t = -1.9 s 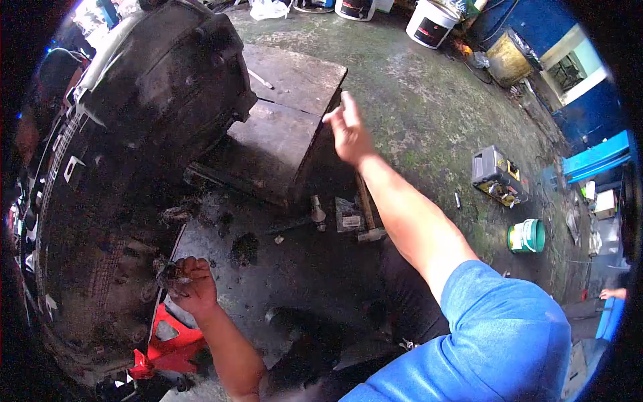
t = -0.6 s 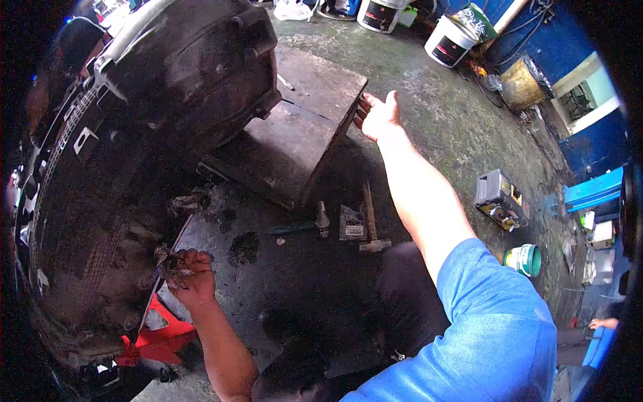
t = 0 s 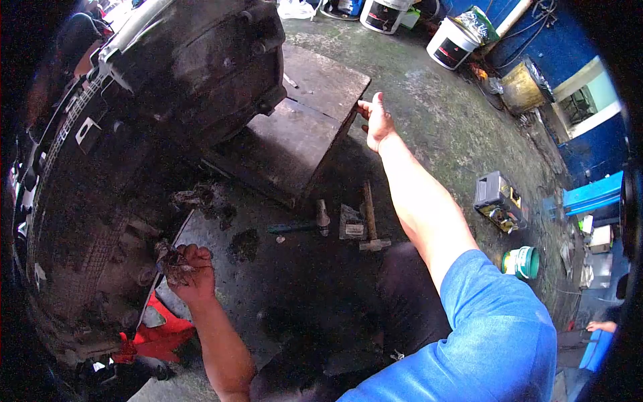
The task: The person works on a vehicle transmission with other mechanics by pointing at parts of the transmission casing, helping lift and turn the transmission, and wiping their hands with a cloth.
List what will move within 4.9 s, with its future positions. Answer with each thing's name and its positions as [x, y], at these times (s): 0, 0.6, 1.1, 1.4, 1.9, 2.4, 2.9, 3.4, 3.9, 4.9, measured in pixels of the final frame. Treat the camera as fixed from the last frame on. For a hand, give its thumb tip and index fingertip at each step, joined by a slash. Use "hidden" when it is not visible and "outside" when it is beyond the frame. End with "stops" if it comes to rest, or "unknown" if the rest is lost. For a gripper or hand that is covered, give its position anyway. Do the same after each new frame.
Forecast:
left hand: [165, 264]/[173, 256] [165, 265]/[173, 253] [167, 262]/[172, 249] [165, 263]/[171, 251] [164, 266]/[171, 253] [170, 268]/[177, 253] [234, 239]/[242, 232] [257, 231]/[256, 220] [279, 213]/[254, 187] [302, 223]/[305, 186]
right hand: [379, 92]/[356, 102] [382, 83]/[359, 100] [358, 93]/[354, 88] [307, 191]/[297, 179] [297, 202]/[292, 178] [343, 139]/[306, 151] [349, 150]/[311, 178] [365, 129]/[324, 146] [358, 138]/[319, 156] [360, 141]/[341, 156]

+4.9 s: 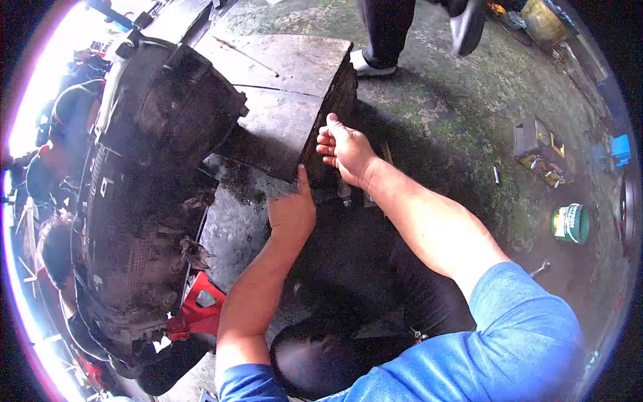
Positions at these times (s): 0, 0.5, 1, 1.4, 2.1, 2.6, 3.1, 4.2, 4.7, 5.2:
left hand: [302, 202]/[298, 168] [303, 192]/[297, 156] [301, 159]/[295, 127] [310, 160]/[312, 137] [333, 192]/[312, 160] [308, 177]/[307, 163] [243, 260]/[238, 227] [85, 332]/[74, 326] [87, 308]/[74, 303] [87, 309]/[74, 305]
right hand: [332, 115]/[320, 134] [326, 116]/[314, 132] [329, 112]/[318, 128] [333, 109]/[322, 124] [336, 105]/[326, 122] [324, 113]/[316, 126] [301, 119]/[291, 140] [238, 348]/[227, 316] [173, 329]/[160, 306] [134, 318]/[126, 306]

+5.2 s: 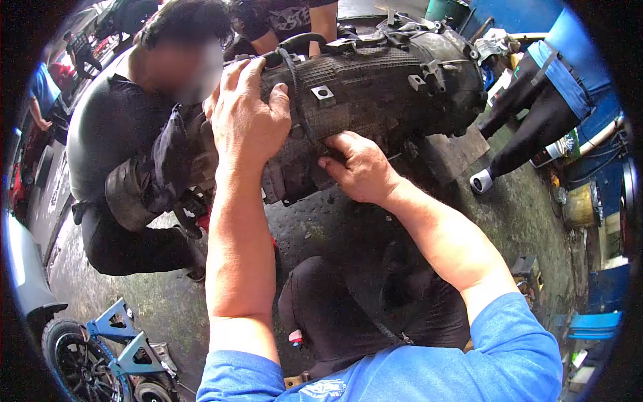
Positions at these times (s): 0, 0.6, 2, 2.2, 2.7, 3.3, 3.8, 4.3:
left hand: [280, 86]/[259, 58] [283, 91]/[269, 61] [260, 95]/[263, 74] [248, 94]/[252, 81] unknown
right hand: [326, 161]/[328, 144] [327, 163]/[331, 146] [402, 121]/[393, 130] [504, 113]/[496, 105] unknown

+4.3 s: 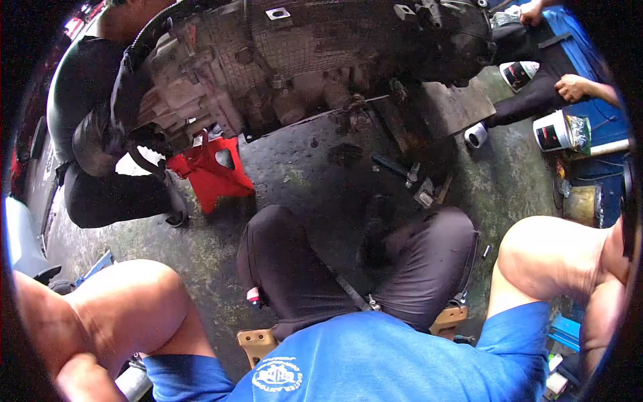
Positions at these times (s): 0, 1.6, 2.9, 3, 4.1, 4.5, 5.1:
dark cloth rag: [114, 119] [114, 119] hidden hidden [282, 140] [265, 191] [255, 184]

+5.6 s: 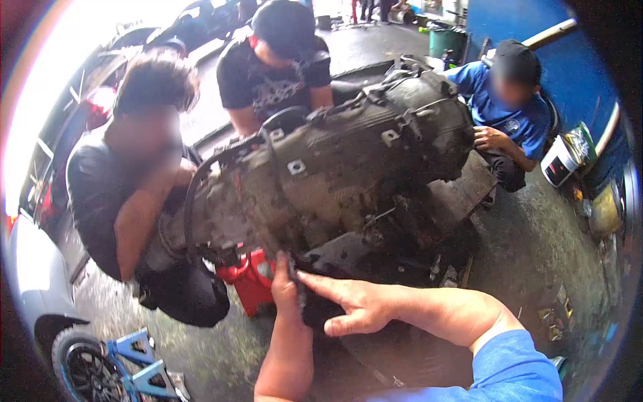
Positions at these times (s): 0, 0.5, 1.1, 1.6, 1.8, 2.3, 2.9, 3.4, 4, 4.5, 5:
dark cloth rag: [307, 296] [337, 262] [327, 290] [330, 275] [328, 286] [320, 312] [325, 284] [295, 317] [309, 306] [297, 312] [282, 282]
left hand: [275, 252]/[300, 245] [358, 281]/[344, 263] [340, 301]/[337, 286] [352, 288]/[334, 268] [345, 289]/[334, 269] [332, 310]/[331, 295] [346, 290]/[325, 271] [317, 310]/[316, 296] [331, 293]/[313, 284] [315, 313]/[315, 301] [324, 309]/[300, 296]
right hand: [329, 324]/[306, 269] [347, 272]/[336, 227] unknown

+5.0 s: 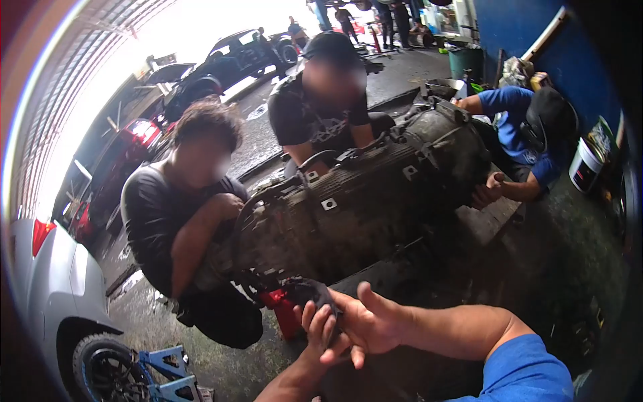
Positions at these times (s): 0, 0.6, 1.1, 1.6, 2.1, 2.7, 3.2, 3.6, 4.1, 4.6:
dark cloth rag: [313, 296] [320, 323] [315, 293] [316, 327] [316, 333] [333, 334] [341, 316] [352, 310] [327, 301] [302, 211]
left hand: [351, 326]/[330, 312] [340, 334]/[344, 325] [343, 322]/[337, 311] [330, 323]/[325, 296] [284, 326]/[310, 302] [313, 331]/[334, 311] [344, 336]/[329, 303] [351, 327]/[341, 292] [307, 292]/[311, 291] [309, 193]/[286, 168]
right hand: [361, 282]/[315, 299] [346, 358]/[331, 298] [345, 358]/[344, 357] [337, 312]/[330, 314] [324, 362]/[311, 332] [325, 327]/[317, 311] [339, 302]/[322, 296] [342, 326]/[332, 320] [342, 332]/[328, 320] [353, 337]/[338, 320]

